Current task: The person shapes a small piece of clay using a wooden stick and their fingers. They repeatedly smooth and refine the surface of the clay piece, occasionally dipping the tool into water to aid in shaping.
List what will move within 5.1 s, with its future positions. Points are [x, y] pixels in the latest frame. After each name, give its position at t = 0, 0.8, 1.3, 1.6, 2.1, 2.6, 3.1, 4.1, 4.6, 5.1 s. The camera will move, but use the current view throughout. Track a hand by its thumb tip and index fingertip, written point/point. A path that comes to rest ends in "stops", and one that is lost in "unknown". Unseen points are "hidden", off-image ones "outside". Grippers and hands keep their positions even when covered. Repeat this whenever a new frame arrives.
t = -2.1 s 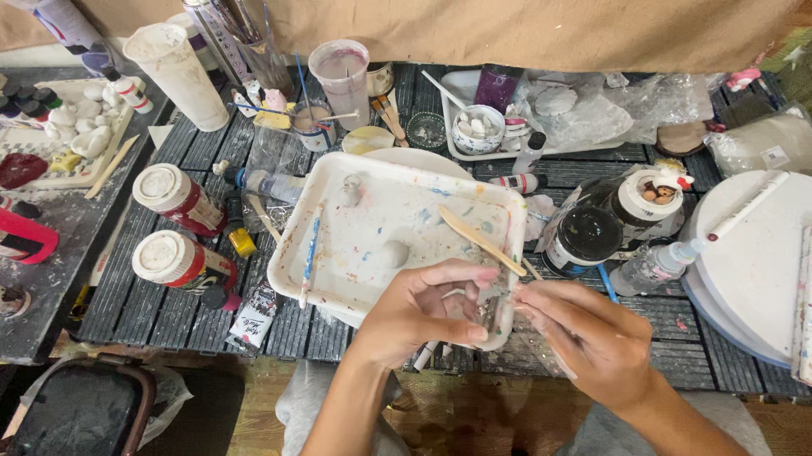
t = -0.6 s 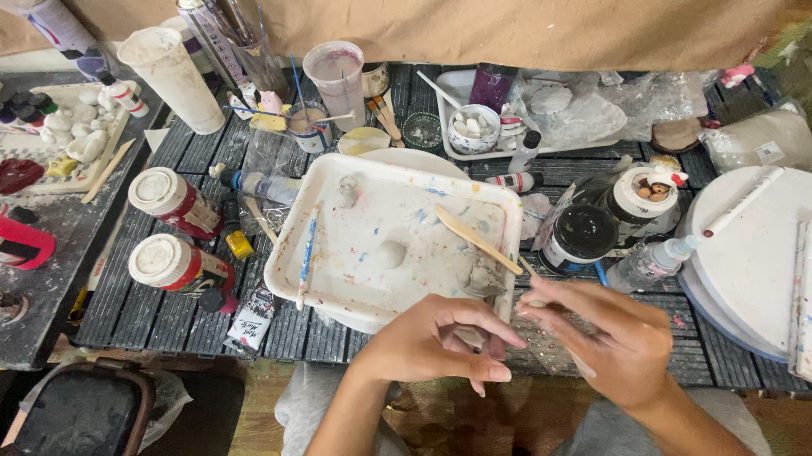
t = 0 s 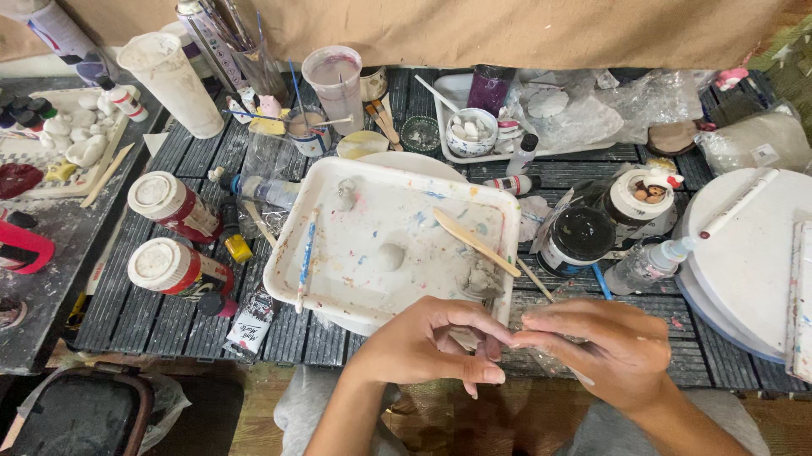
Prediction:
tiny gray clay bit: hidden hidden [516, 315] [515, 314] [512, 314] [507, 320] [503, 325] [499, 335] [500, 325] [497, 317]
left hand: [494, 376]/[511, 345] [500, 385]/[518, 353] [498, 382]/[515, 355] [484, 367]/[501, 339] [490, 335]/[501, 303] [502, 329]/[512, 309] [496, 335]/[499, 317] [497, 349]/[506, 329] [495, 334]/[503, 324] [486, 316]/[499, 310]
right hand: [527, 335]/[538, 311] [532, 326]/[525, 308] [532, 324]/[527, 308] [527, 325]/[519, 304] [525, 321]/[525, 260] [522, 329]/[518, 263] [525, 346]/[517, 319] [508, 345]/[518, 328] [501, 348]/[505, 318] [501, 342]/[509, 307]

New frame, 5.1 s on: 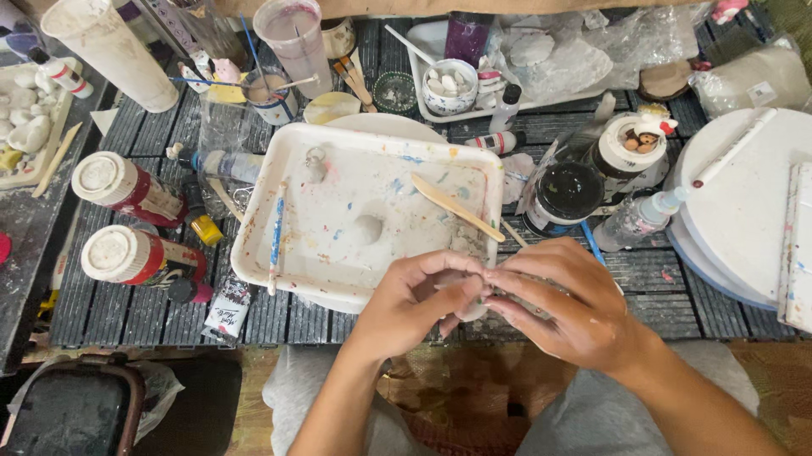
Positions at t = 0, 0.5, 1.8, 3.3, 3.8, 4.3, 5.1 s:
tiny gray clay bit: [483, 284] hidden [494, 298] [482, 274] [480, 263] [487, 275] [497, 295]
left hand: [472, 284]/[486, 277] [483, 299]/[489, 287] [481, 301]/[495, 289] [477, 284]/[496, 297] [461, 263]/[481, 281] [476, 281]/[491, 281] [484, 297]/[498, 288]

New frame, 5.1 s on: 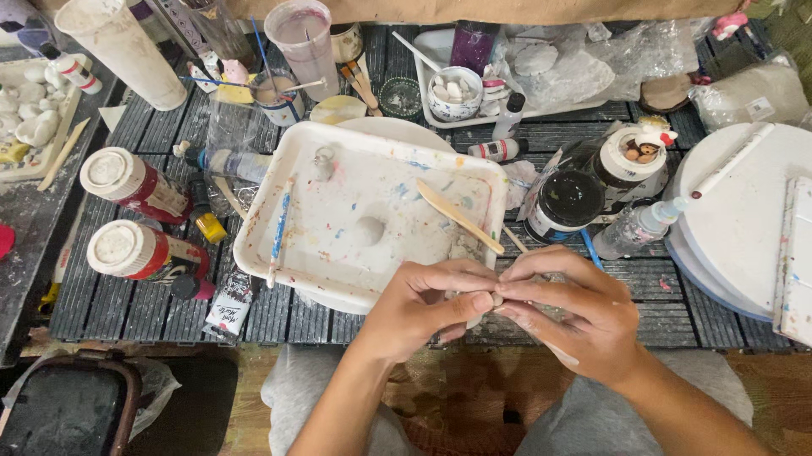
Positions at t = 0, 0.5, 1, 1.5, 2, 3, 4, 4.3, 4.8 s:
egg-shaped gray clay ball: [368, 231] [368, 231] [368, 231] [368, 231] [442, 263] [492, 298] [512, 315] [501, 293] [503, 299]
tiny gray clay bit: [497, 299] [497, 303] [503, 301] hidden hidden [512, 312] [524, 306] [516, 292] [522, 300]
left hand: [484, 300]/[498, 292] [485, 307]/[497, 298] [487, 290]/[498, 291] [392, 239]/[364, 206] [458, 281]/[441, 240] [493, 332]/[490, 276] [530, 345]/[493, 287] [511, 320]/[485, 279] [514, 329]/[489, 280]
right hand: [503, 313]/[508, 285] [504, 320]/[510, 296] [507, 308]/[513, 292] [514, 289]/[519, 270] [505, 312]/[507, 290] [522, 328]/[532, 307] [543, 314]/[531, 292] [531, 306]/[527, 283] [527, 310]/[533, 293]

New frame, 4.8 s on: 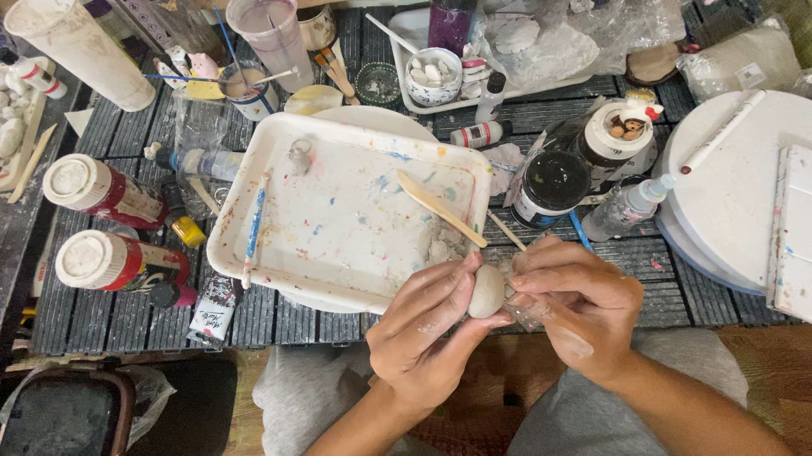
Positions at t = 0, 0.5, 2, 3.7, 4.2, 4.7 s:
egg-shaped gray clay ball: [486, 291] [488, 282] [428, 244] [361, 204] [355, 209] [362, 233]
tiny gray clay bit: [510, 289] [510, 292] [450, 249] hidden [383, 198] [396, 222]
left hand: [503, 319]/[473, 271] [488, 312]/[478, 270] [426, 262]/[436, 232] [362, 217]/[371, 199] [355, 225]/[368, 202] [361, 251]/[378, 218]
right hand: [516, 298]/[521, 281] [517, 318]/[529, 286] [462, 264]/[449, 231] unknown

